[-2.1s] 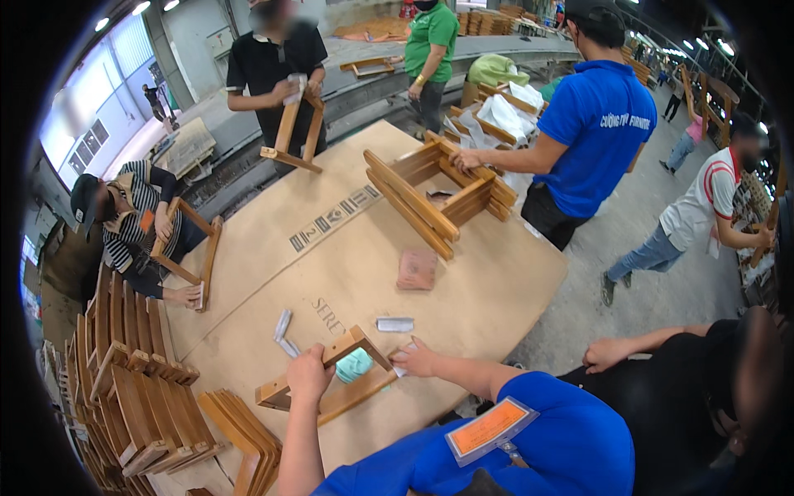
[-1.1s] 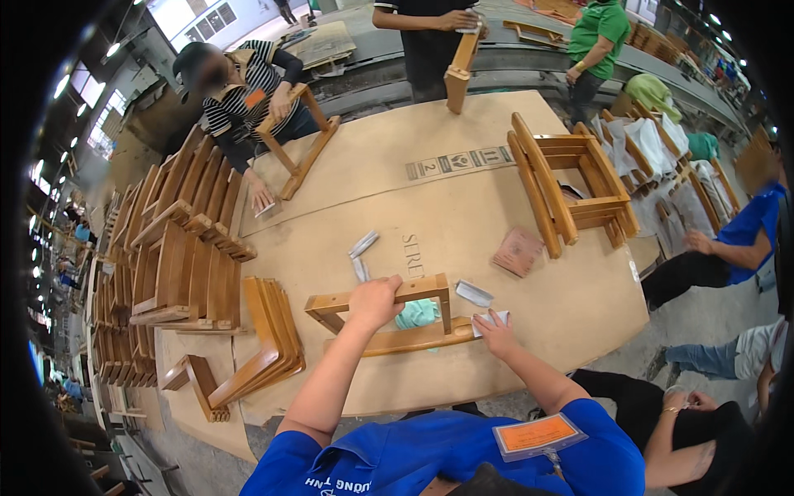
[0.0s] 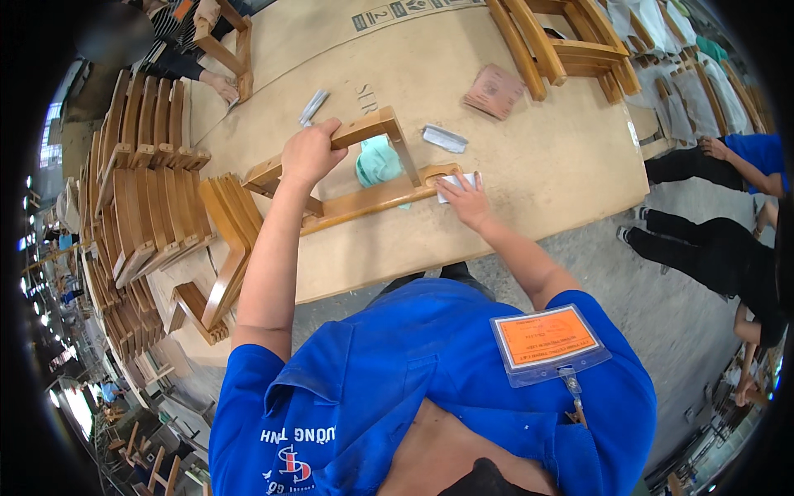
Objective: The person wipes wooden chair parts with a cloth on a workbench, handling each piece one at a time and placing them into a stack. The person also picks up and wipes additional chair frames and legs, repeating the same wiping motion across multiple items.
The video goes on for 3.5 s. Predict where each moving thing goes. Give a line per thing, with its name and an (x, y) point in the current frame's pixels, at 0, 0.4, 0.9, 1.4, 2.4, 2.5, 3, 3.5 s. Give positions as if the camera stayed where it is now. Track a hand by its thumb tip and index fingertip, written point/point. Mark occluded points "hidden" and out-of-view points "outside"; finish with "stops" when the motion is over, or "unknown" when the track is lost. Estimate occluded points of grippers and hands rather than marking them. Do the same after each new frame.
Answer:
white-gray sanding cloth: (457, 186) (443, 199) (460, 190) (476, 181) (422, 197) (425, 195) (458, 189) (462, 162)
right hand: (462, 198)/(447, 182) (442, 207)/(431, 190) (449, 205)/(436, 188) (470, 195)/(459, 177) (428, 206)/(413, 191) (428, 208)/(412, 193) (455, 200)/(440, 185) (458, 176)/(444, 162)

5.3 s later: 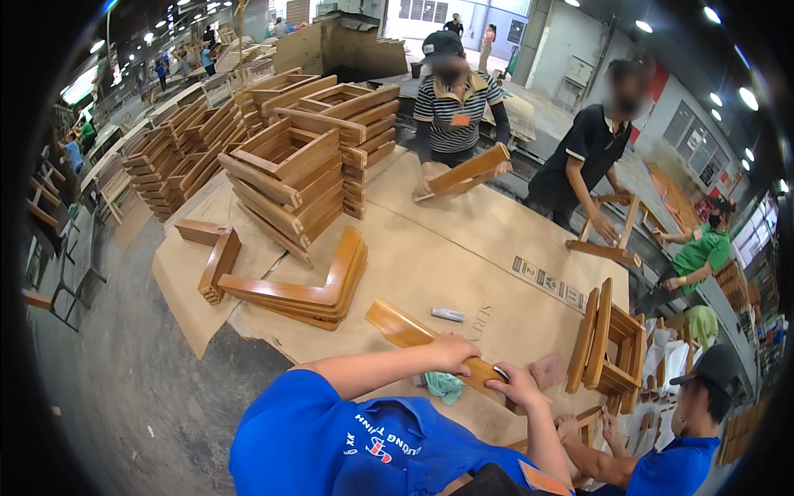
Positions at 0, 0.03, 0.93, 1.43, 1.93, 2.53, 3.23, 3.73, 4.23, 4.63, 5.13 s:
varnished wooden chair frame: (447, 357) (447, 350) (472, 333) (472, 329) (463, 332) (455, 339) (467, 341) (477, 335) (484, 342) (484, 343) (491, 347)
white-gray sanding cloth: (501, 373) (503, 367) (513, 336) (512, 336) (456, 308) (411, 293) (437, 305) (493, 327) (490, 331) (542, 360) (584, 379)
left hand: (465, 376)/(470, 357) (466, 370)/(469, 349) (474, 341)/(491, 294) (436, 316)/(424, 271) (426, 316)/(407, 266) (425, 321)/(396, 269) (421, 324)/(396, 272) (423, 315)/(415, 274) (460, 336)/(473, 303) (462, 337)/(474, 308) (463, 342)/(472, 313)
right hand: (485, 383)/(491, 371) (488, 379)/(494, 367) (507, 342)/(512, 323) (506, 342)/(512, 322) (448, 311)/(447, 289) (418, 290)/(418, 276) (428, 311)/(432, 288) (470, 330)/(479, 310) (477, 332)/(487, 325) (516, 357)/(531, 349) (564, 371)/(572, 367)

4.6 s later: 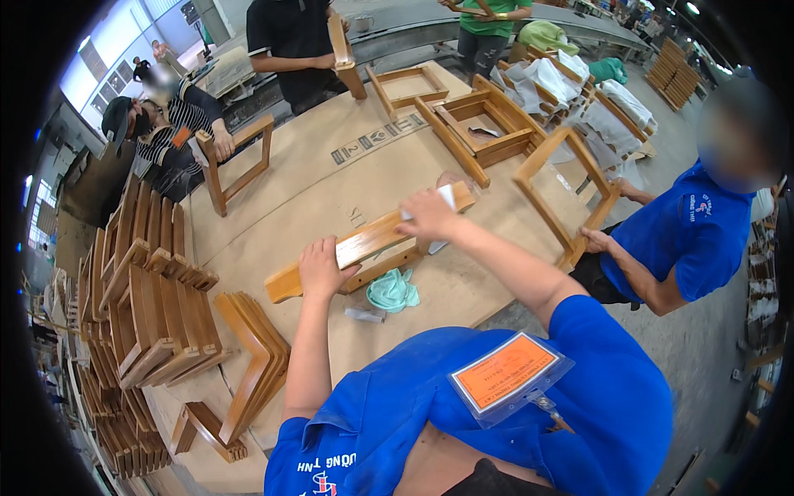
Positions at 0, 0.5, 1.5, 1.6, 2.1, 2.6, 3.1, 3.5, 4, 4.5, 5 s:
white-gray sanding cloth: (431, 203) (481, 174) (434, 201) (460, 184) (463, 176) (465, 179) (464, 186) (475, 181) (460, 186) (450, 189) (400, 218)
left hand: (356, 266)/(335, 239) (361, 268)/(339, 244) (363, 263)/(338, 242) (365, 263)/(339, 243) (368, 265)/(342, 245) (368, 267)/(344, 249) (369, 265)/(343, 246) (368, 264)/(343, 248) (370, 266)/(345, 247) (330, 293)/(302, 269) (315, 304)/(287, 280)
right hand: (409, 226)/(412, 207) (458, 188)/(461, 177) (421, 220)/(408, 202) (441, 198)/(431, 179) (446, 187)/(441, 169) (450, 185)/(448, 167) (448, 197)/(439, 176) (459, 195)/(451, 173) (445, 200)/(429, 184) (438, 208)/(420, 191) (390, 244)/(370, 226)

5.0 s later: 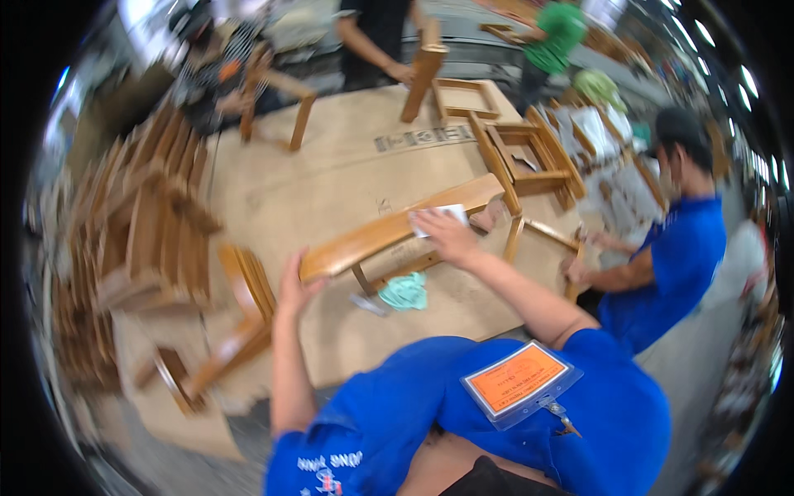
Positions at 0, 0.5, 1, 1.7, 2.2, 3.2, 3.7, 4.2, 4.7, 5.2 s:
varnished wooden chair frame: (403, 238) (402, 233) (415, 240) (416, 240) (411, 237) (420, 242) (421, 230) (424, 254) (422, 275) (386, 267)
white-gray sanding cloth: (439, 219) (344, 259) (336, 265) (397, 240) (423, 224) (391, 251) (444, 221) (523, 233) (502, 236) (498, 209)
left hand: (328, 280)/(307, 248) (320, 281)/(296, 253) (343, 284)/(316, 258) (349, 284)/(323, 254) (351, 283)/(324, 256) (341, 284)/(312, 252) (371, 268)/(349, 240) (398, 280)/(367, 272) (431, 327)/(432, 308) (410, 330)/(399, 302)
right hand: (422, 241)/(408, 219) (339, 279)/(324, 266) (344, 286)/(318, 274) (385, 265)/(365, 245) (407, 247)/(391, 224) (391, 269)/(377, 248) (434, 228)/(428, 211) (533, 219)/(523, 213) (488, 232)/(499, 201) (478, 233)/(484, 179)

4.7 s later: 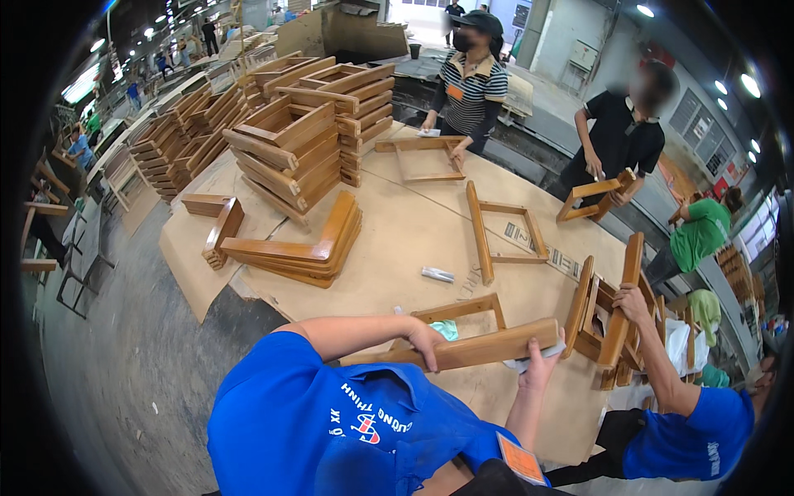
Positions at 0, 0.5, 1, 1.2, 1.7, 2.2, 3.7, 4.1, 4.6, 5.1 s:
varnished wooden chair frame: (459, 337) (441, 304) (330, 169) (290, 137) (285, 127) (287, 127) (288, 110) stops
white-gray sanding cloth: (538, 353) (551, 319) (489, 306) (439, 294) (384, 296) hidden hidden (456, 383) (447, 381) (472, 371)
left hand: (431, 372)/(444, 363) (417, 354)/(428, 330) (292, 206)/(305, 200) (249, 164)/(260, 156) (242, 140)/(251, 129) (247, 136)/(256, 127) (345, 390)/(338, 385) (373, 342)/(361, 343) (332, 255)/(326, 234) (328, 248)/(319, 224)
right hand: (531, 341)/(557, 327) (524, 323)/(558, 291) (464, 322)/(489, 281) (419, 310)/(435, 274) (373, 305)/(384, 282) unknown

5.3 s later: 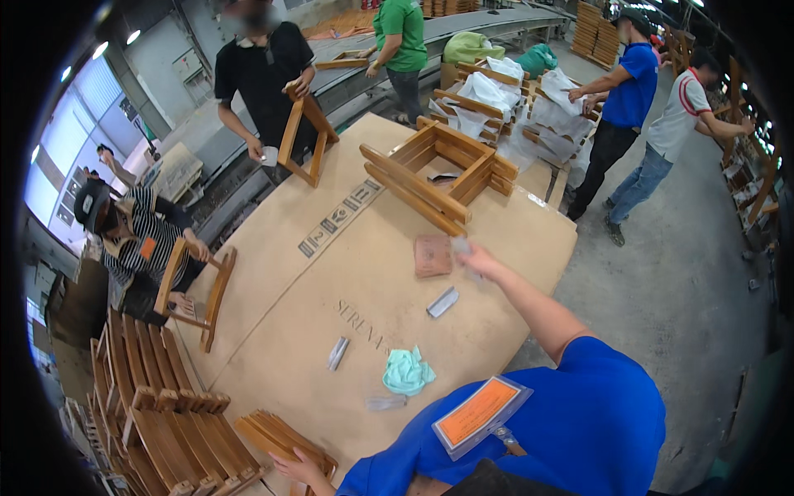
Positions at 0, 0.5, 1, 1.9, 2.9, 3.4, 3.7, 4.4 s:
white-gray sanding cloth: (462, 248) (460, 183) (455, 193) (441, 225) (447, 351) (408, 358) (460, 327) (397, 367)
varnished wooden chair frame: (440, 161) (436, 174) (436, 173) (407, 234) (394, 370) (411, 379) (403, 377) (409, 363)
left hand: (293, 448)/(267, 453) (329, 435)/(302, 433) (347, 433)/(321, 428) (332, 359)/(343, 357) (362, 370)/(320, 351) (374, 377)/(368, 363) (371, 373)/(367, 361) (375, 365)/(339, 346)
right hand: (454, 256)/(455, 247) (455, 174)/(468, 179) (448, 179)/(464, 186) (441, 248)/(442, 197) (459, 353)/(433, 346) (409, 380)/(387, 368) (443, 347)/(429, 328) (400, 373)/(377, 358)

